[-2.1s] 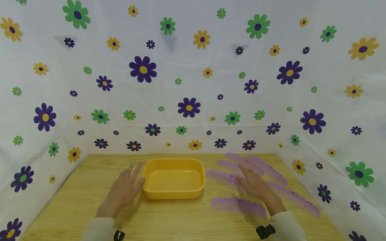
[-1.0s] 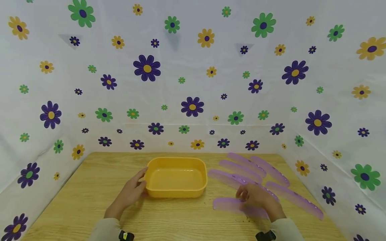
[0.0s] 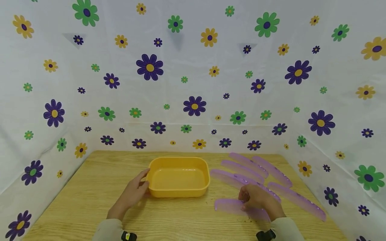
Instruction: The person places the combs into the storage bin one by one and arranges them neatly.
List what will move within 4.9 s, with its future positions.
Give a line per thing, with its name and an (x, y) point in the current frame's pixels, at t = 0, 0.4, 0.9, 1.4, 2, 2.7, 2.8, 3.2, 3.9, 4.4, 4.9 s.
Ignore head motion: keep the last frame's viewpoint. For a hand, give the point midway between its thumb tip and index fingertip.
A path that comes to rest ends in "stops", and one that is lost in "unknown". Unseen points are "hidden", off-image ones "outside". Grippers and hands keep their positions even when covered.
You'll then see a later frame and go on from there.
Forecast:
translucent purple comb: (242, 207) (243, 206) (243, 199) (243, 184) (230, 175) (210, 172) (207, 171) (198, 169) (187, 170) (183, 173) (181, 178)
right hand: (240, 202) (241, 201) (241, 191) (241, 177) (229, 166) (209, 164) (206, 164) (198, 162) (187, 164) (184, 167) (182, 170)

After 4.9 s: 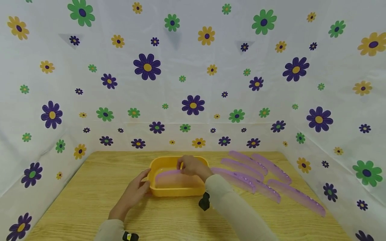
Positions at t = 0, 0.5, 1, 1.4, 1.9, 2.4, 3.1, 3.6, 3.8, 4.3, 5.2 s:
right hand: (182, 170) (181, 173) (181, 175) (181, 176) (181, 178) (181, 179) (179, 179) (181, 173) (184, 172) (190, 169) (206, 166)

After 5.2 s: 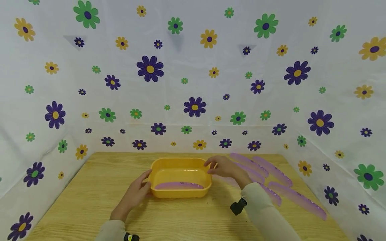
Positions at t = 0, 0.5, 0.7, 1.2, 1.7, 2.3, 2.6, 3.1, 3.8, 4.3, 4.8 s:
right hand: (207, 168) (215, 169) (219, 170) (226, 172) (230, 173) (234, 174) (234, 176) (235, 176) (235, 174) (236, 172) (236, 169)

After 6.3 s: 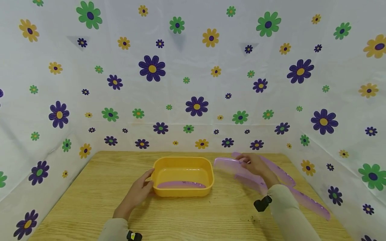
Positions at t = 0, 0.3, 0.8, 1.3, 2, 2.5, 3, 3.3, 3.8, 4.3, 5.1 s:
translucent purple comb: (240, 167) (239, 166) (238, 165) (233, 162) (225, 162) (218, 163) (215, 164) (213, 163) (209, 164) (207, 165) (202, 165)
right hand: (238, 161) (238, 160) (236, 158) (232, 156) (224, 156) (219, 157) (215, 158) (212, 158) (209, 159) (207, 159) (202, 160)

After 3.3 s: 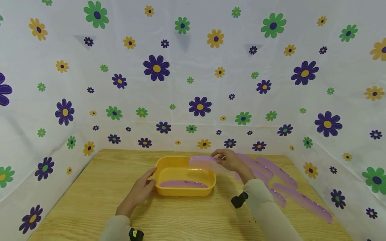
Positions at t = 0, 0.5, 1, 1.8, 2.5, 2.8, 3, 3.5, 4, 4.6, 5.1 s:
translucent purple comb: (215, 163) (211, 164) (209, 165) (204, 165) (200, 165) (199, 165) (198, 165) (196, 165) (193, 165) (190, 168) (189, 168)
right hand: (215, 158) (211, 159) (209, 159) (204, 160) (200, 160) (199, 159) (198, 160) (197, 159) (193, 160) (192, 161) (189, 162)

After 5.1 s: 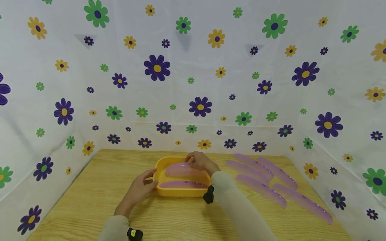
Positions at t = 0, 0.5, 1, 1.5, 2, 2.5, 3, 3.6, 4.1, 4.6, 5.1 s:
translucent purple comb: (189, 169) (187, 171) (186, 172) (185, 173) stops
right hand: (190, 163) (188, 165) (186, 166) (187, 167) (187, 167) (188, 167) (191, 165) (205, 166) (220, 168) (233, 172) (240, 173)

